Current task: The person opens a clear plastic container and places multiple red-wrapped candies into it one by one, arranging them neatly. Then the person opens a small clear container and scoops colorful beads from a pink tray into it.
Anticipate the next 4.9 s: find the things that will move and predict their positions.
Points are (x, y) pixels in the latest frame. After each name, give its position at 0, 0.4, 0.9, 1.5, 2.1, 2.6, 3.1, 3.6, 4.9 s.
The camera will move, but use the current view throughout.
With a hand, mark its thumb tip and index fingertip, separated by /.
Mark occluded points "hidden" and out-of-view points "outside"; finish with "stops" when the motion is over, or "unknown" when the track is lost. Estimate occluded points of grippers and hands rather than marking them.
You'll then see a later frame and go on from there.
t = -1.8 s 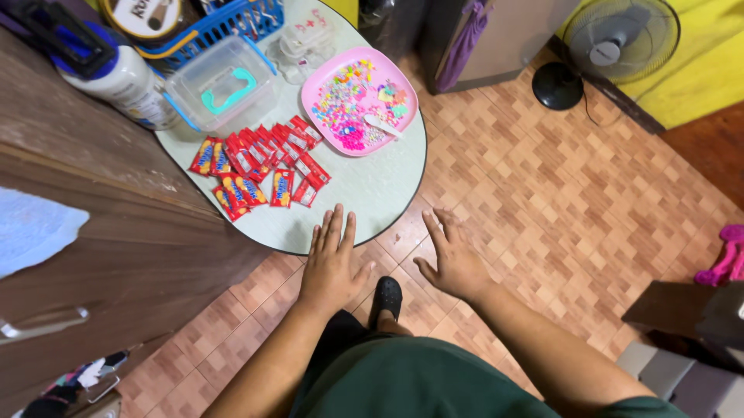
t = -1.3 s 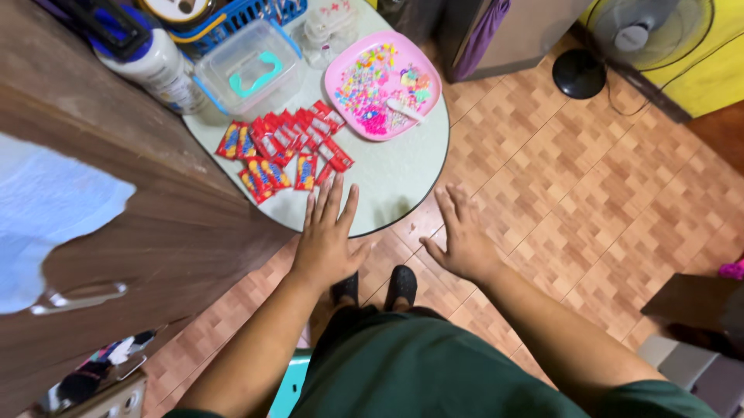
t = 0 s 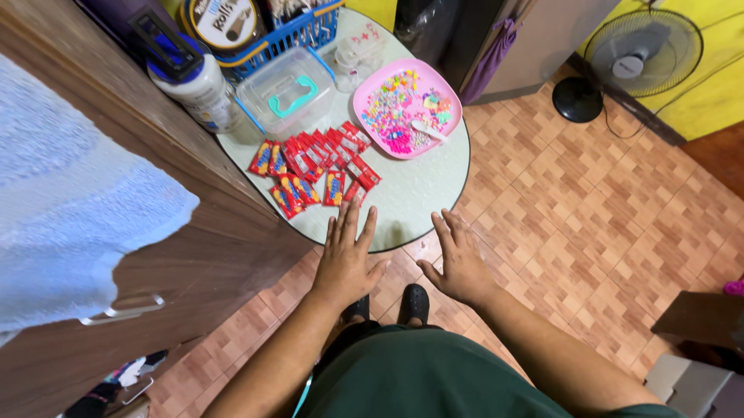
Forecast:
clear plastic container with blue latches: (287, 98) (287, 98) (287, 98) (287, 98) (287, 98) (282, 92) (396, 151) (427, 201) (402, 189)
clear lid with teal handle: (286, 92) (286, 92) (286, 92) (286, 92) (286, 92) (281, 86) (395, 147) (427, 200) (403, 188)
left hand: (385, 263)/(372, 206) (372, 253)/(357, 196) (384, 235)/(366, 181) (357, 203)/(330, 153) (275, 121)/(268, 134) (264, 122)/(274, 132) (346, 170)/(355, 177) (379, 206)/(383, 223) (350, 198)/(336, 186)
right hand: (420, 263)/(436, 213) (410, 253)/(429, 203) (423, 238)/(439, 190) (409, 219)/(430, 174) (363, 209)/(380, 168) (378, 204)/(394, 165) (451, 164)/(453, 159) (476, 209)/(470, 209) (460, 189)/(470, 189)

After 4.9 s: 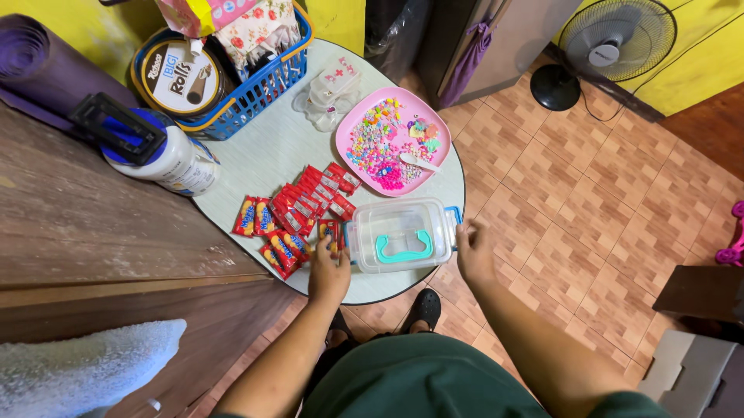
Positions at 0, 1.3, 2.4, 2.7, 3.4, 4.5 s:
clear plastic container with blue latches: (399, 237) (401, 238) (406, 254) (406, 265) (396, 255) (380, 259)
clear lid with teal handle: (400, 236) (414, 233) (460, 209) (450, 208) (442, 199) (442, 199)
red-wrapped candy packet: (328, 233) (328, 233) (328, 233) (328, 233) (328, 236) (399, 242)
left hand: (345, 249)/(329, 236) (373, 261)/(359, 237) (394, 303)/(389, 295) (385, 309)/(382, 301) (334, 270)/(334, 237) (333, 270)/(312, 231)
right hand: (458, 227)/(467, 222) (463, 234)/(471, 211) (493, 193)/(505, 184) (485, 198)/(497, 193) (408, 283)/(408, 267) (407, 257)/(407, 241)

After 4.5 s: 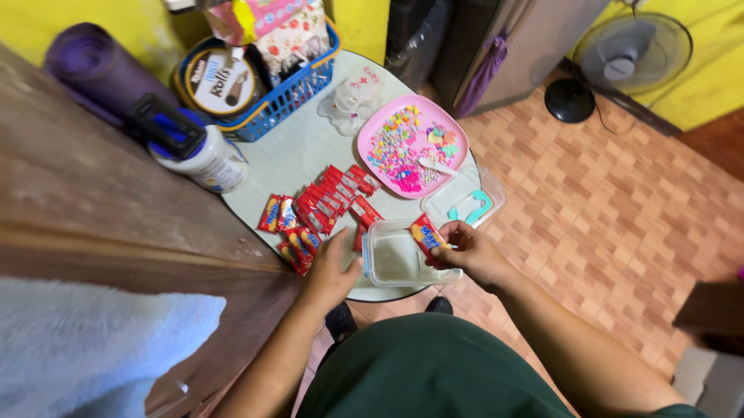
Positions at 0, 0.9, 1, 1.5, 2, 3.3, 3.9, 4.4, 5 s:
clear plastic container with blue latches: (409, 252) (423, 250) stops
red-wrapped candy packet: (428, 237) (394, 253) (391, 256) (389, 258) (390, 258) hidden (389, 260) stops
red-wrapped candy packet: (310, 242) (310, 242) (310, 242) (310, 242) (332, 247) (378, 249) (420, 236) (414, 245) (417, 243)
left hand: (364, 258)/(347, 220) (383, 281)/(384, 218) (383, 282)/(384, 219) (368, 251)/(339, 214) (343, 262)/(327, 230) (363, 233)/(361, 234) (413, 217)/(408, 221) (418, 217)/(413, 219) (393, 203)/(402, 208)
right hand: (436, 250)/(435, 237) (396, 253)/(405, 244) (394, 254)/(401, 245) (395, 253)/(394, 249) (393, 256)/(397, 253) (379, 278)/(392, 232) (419, 250)/(416, 234) (419, 239)/(415, 234) (425, 243)/(422, 240)

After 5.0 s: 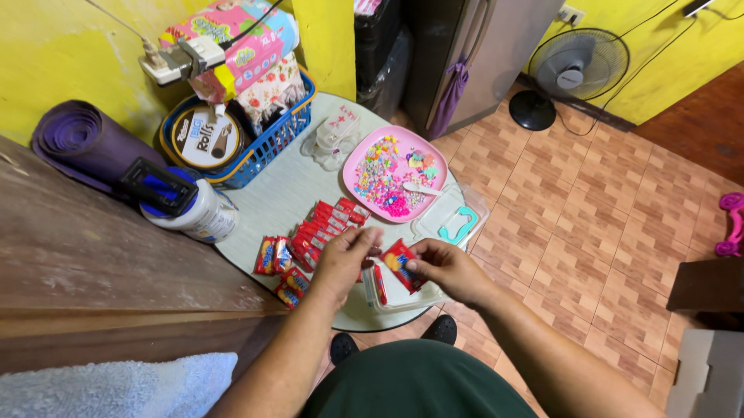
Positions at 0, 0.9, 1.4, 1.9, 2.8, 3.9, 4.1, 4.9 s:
red-wrapped candy packet: (403, 265) (387, 282) (389, 282) (391, 281) (388, 283) hidden hidden hidden
red-wrapped candy packet: (299, 282) (299, 282) (299, 282) (298, 280) (334, 264) (367, 274) (380, 274) (399, 289)
left hand: (372, 231)/(382, 234) (380, 317)/(358, 256) (345, 296)/(315, 278) (342, 302)/(316, 286) (347, 287)/(342, 263) (370, 279)/(366, 261) (365, 267)/(370, 265) (386, 268)/(387, 275)
right hand: (410, 264)/(407, 261) (384, 280)/(394, 284) (395, 277)/(396, 279) (400, 277)/(397, 276) (392, 278)/(395, 278) (396, 278)/(402, 267) (394, 306)/(392, 258) (404, 291)/(398, 287)

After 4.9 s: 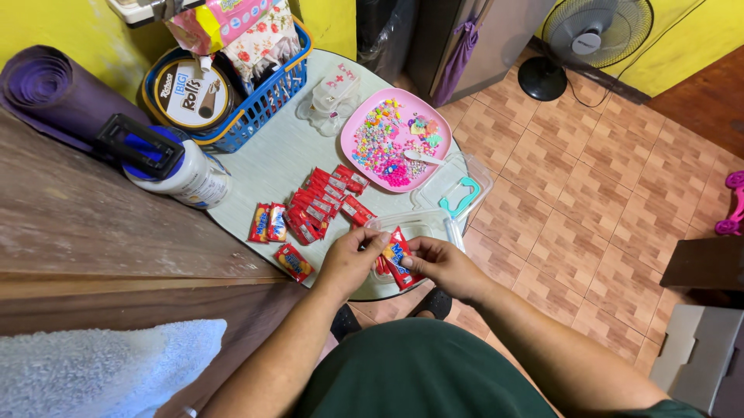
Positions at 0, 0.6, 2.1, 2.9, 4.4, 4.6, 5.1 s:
red-wrapped candy packet: (294, 262) (294, 262) (306, 261) (402, 223) (410, 247) (396, 247) (396, 250)
left hand: (387, 236)/(387, 244) (382, 247)/(375, 234) (341, 281)/(318, 260) (378, 222)/(386, 216) (375, 277)/(364, 245) (374, 278)/(363, 246) (366, 267)/(351, 247)
right hand: (405, 261)/(399, 256) (405, 246)/(405, 246) (417, 246)/(415, 240) (407, 243)/(399, 231) (413, 254)/(421, 247) (396, 254)/(405, 259) (398, 250)/(405, 253)

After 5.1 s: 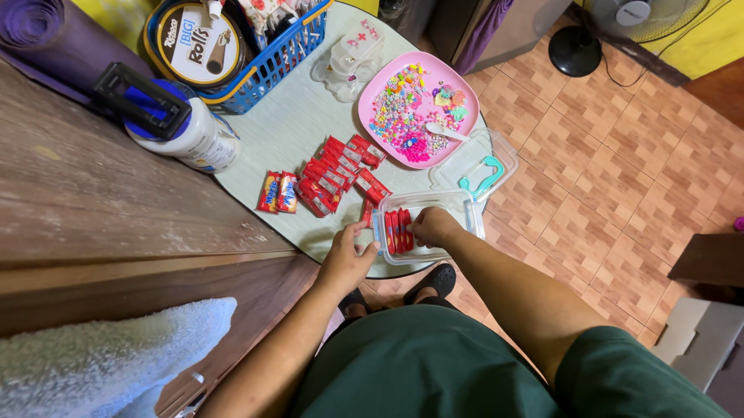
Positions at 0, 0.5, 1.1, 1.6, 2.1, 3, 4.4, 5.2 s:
red-wrapped candy packet: (367, 212) (367, 212) (367, 212) (367, 212) (367, 212) (392, 212) (422, 222) (425, 226)
red-wrapped candy packet: (372, 186) (372, 186) (372, 186) (372, 186) (372, 186) (372, 186) (372, 186) (337, 213)
left hand: (378, 245)/(363, 223) (364, 231)/(348, 217) (365, 223)/(349, 213) (369, 219)/(353, 211) (365, 221)/(351, 209) (368, 216)/(381, 201) (351, 214)/(344, 211) (342, 232)/(328, 210)
right hand: (410, 228)/(417, 232) (415, 221)/(415, 225) (411, 224)/(417, 227) (407, 229)/(415, 227) (416, 217)/(423, 223) (403, 211)/(389, 201) (420, 231)/(429, 226) (430, 217)/(427, 211)

